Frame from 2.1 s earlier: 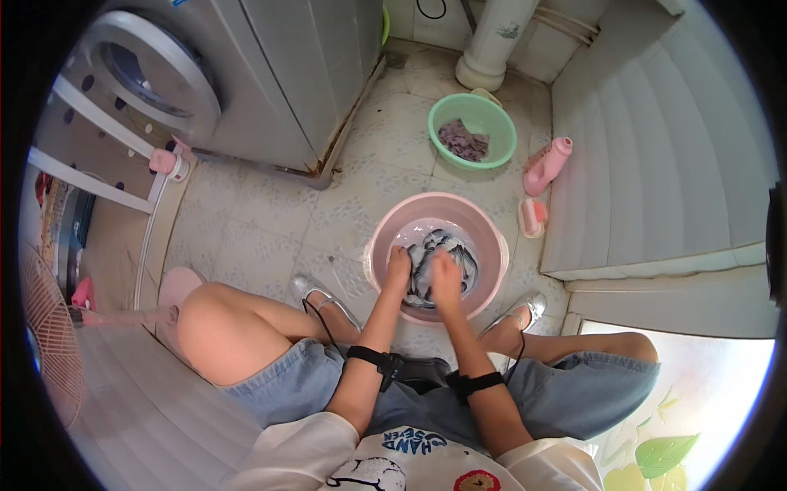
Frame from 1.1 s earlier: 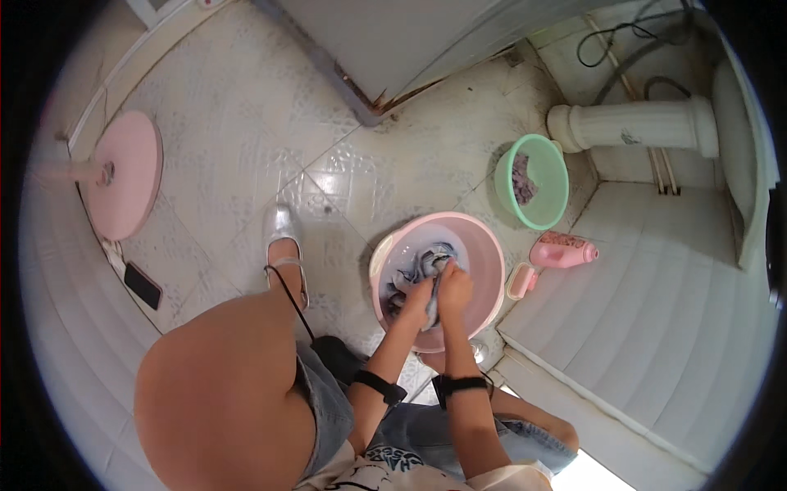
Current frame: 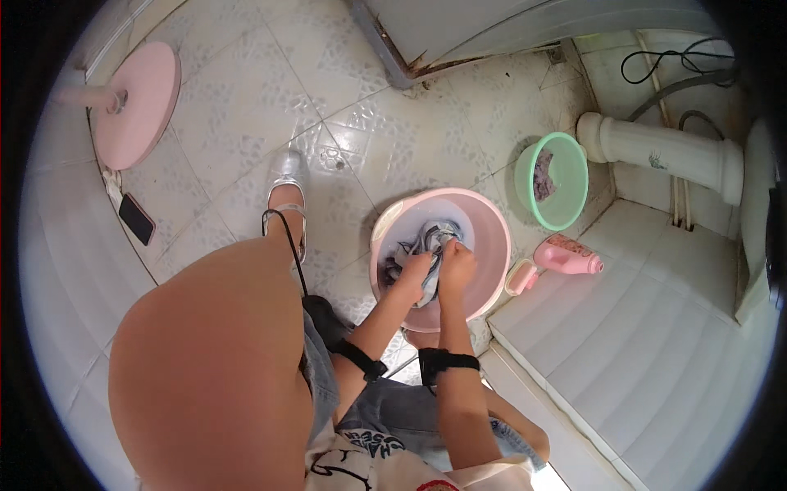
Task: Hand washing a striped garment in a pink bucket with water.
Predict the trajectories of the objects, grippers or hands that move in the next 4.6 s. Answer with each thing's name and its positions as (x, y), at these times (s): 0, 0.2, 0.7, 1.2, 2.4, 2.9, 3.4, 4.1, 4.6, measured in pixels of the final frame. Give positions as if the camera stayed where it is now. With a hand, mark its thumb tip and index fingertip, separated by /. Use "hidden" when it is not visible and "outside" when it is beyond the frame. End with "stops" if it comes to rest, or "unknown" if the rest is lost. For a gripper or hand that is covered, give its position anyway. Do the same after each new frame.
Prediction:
left hand: (430, 253)/(437, 258) (419, 254)/(428, 258) (427, 239)/(421, 232) (427, 269)/(434, 258) (446, 249)/(444, 250) (406, 238)/(406, 231) (432, 234)/(435, 238) (436, 240)/(441, 243) (422, 240)/(424, 225)
right hand: (451, 246)/(446, 256) (427, 254)/(425, 264) (452, 270)/(456, 270) (436, 283)/(443, 275) (492, 260)/(489, 255) (402, 236)/(401, 245) (450, 227)/(444, 243) (466, 234)/(461, 245) (443, 256)/(456, 246)

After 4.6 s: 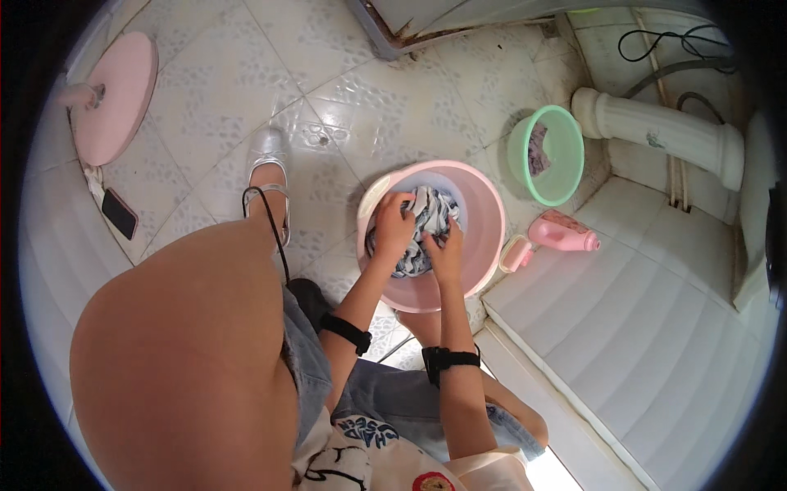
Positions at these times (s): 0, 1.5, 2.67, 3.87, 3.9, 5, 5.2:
blue and white striped garment: (421, 228) (394, 234) (420, 227) (422, 219) (426, 218) (433, 221) (427, 216)
left hand: (407, 213)/(409, 197) (426, 256)/(420, 240) (397, 235)/(392, 206) (419, 245)/(423, 219) (420, 245)/(425, 218) (414, 247)/(425, 211) (425, 262)/(432, 213)
right hand: (430, 230)/(444, 219) (437, 198)/(428, 213) (413, 246)/(436, 231) (431, 238)/(440, 226) (427, 238)/(439, 225) (451, 233)/(454, 224) (451, 234)/(448, 224)

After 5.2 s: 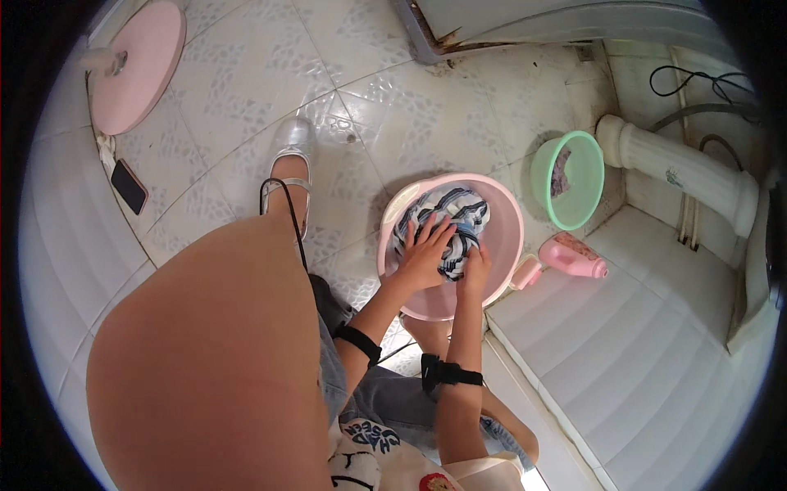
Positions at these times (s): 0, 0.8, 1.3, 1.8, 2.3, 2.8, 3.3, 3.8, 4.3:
blue and white striped garment: (449, 227) (430, 230) (431, 235) (441, 235) (439, 233) (446, 226) (440, 221) (444, 229) (441, 227)
left hand: (442, 273)/(455, 226) (448, 248)/(443, 229) (448, 266)/(437, 253) (451, 257)/(444, 232) (437, 237)/(447, 221) (440, 217)/(442, 221) (437, 217)/(442, 224) (448, 222)/(454, 225) (454, 223)/(462, 228)
right hand: (470, 248)/(469, 238) (432, 225)/(462, 200) (474, 212)/(461, 228) (498, 240)/(483, 233) (459, 239)/(489, 229) (446, 226)/(449, 225) (452, 224)/(448, 231) (470, 230)/(464, 234) (469, 242)/(469, 241)

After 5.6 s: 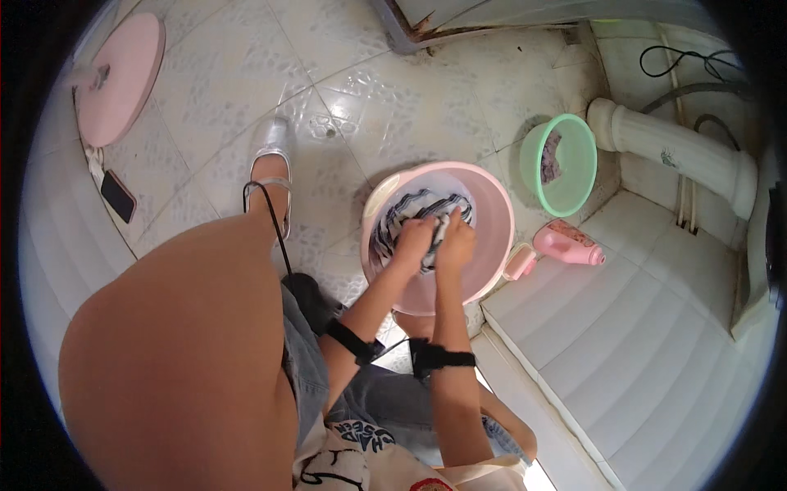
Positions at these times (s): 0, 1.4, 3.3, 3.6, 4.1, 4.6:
blue and white striped garment: (425, 221) (408, 218) (440, 250) (432, 250) (435, 249) (439, 252)
left hand: (418, 216)/(424, 224) (423, 225)/(422, 226) (416, 214)/(429, 216) (412, 213)/(422, 213) (417, 214)/(429, 215) (454, 223)/(436, 203)
right hand: (442, 206)/(432, 227) (457, 225)/(455, 228) (473, 239)/(456, 228) (461, 244)/(445, 233) (441, 253)/(437, 239) (463, 234)/(444, 226)

